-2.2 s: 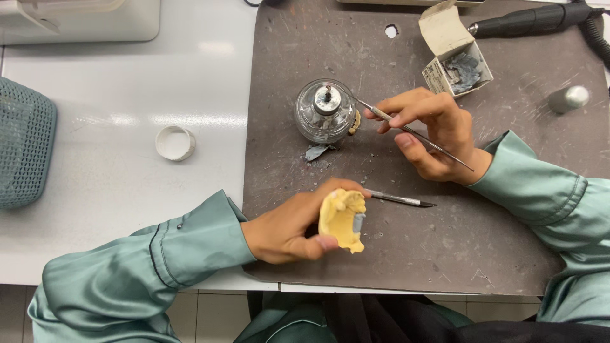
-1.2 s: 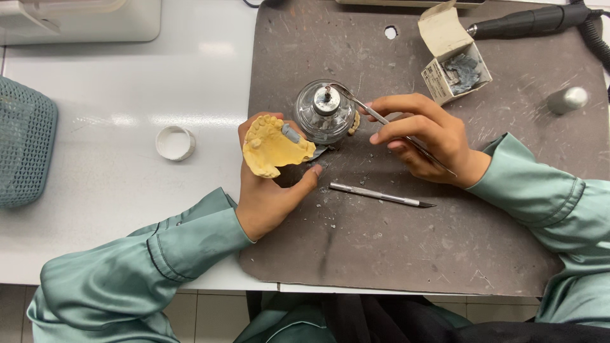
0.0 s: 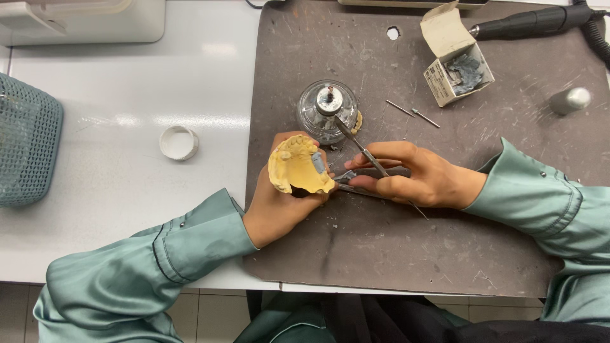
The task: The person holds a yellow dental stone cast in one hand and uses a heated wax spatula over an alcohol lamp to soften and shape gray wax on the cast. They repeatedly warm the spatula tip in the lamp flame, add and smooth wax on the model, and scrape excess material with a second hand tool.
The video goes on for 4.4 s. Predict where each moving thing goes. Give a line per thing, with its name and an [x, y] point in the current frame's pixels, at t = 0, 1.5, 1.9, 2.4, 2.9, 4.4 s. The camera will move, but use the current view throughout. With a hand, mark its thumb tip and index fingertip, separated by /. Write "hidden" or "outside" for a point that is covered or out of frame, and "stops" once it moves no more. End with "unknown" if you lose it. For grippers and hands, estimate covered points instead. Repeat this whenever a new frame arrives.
yellow dental stone cast: [298, 165] [317, 177] [317, 176] [316, 177] [314, 175] [309, 171]
metal wax spatula: [379, 168] [404, 127] [393, 132] [393, 131] [394, 131] [390, 185]
small gray wax piece: [345, 176] [327, 170] [320, 167] [319, 168] [318, 166] [312, 161]
left hand: [334, 190]/[313, 144] [329, 177]/[330, 154] [322, 172]/[329, 154] [321, 172]/[329, 154] [321, 169]/[328, 153] [315, 166]/[311, 149]
right hand: [366, 184]/[376, 182] [405, 133]/[404, 123] [392, 140]/[403, 128] [391, 138]/[402, 126] [392, 136]/[401, 124] [384, 190]/[393, 183]

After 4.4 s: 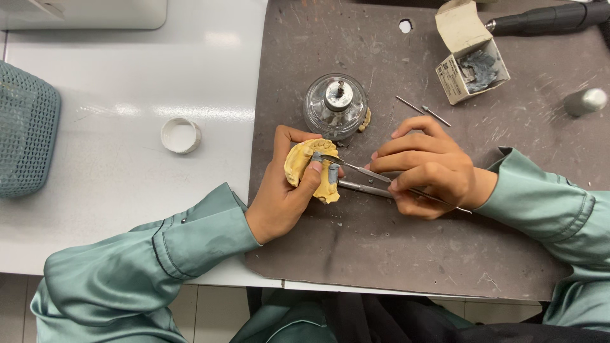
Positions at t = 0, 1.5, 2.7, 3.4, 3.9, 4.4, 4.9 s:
yellow dental stone cast: [313, 167] [316, 167] [323, 169] stops
metal wax spatula: [396, 183] [393, 185] [416, 198] stops
small gray wax piece: [316, 157] [321, 159] [331, 166] [331, 167] stops
left hand: [319, 162]/[315, 144] [321, 164]/[314, 141] [332, 173]/[331, 146] [333, 173]/[334, 146] [334, 176]/[341, 148] stops
right hand: [389, 188]/[398, 181] [392, 187]/[400, 186] [383, 194]/[406, 193] stops

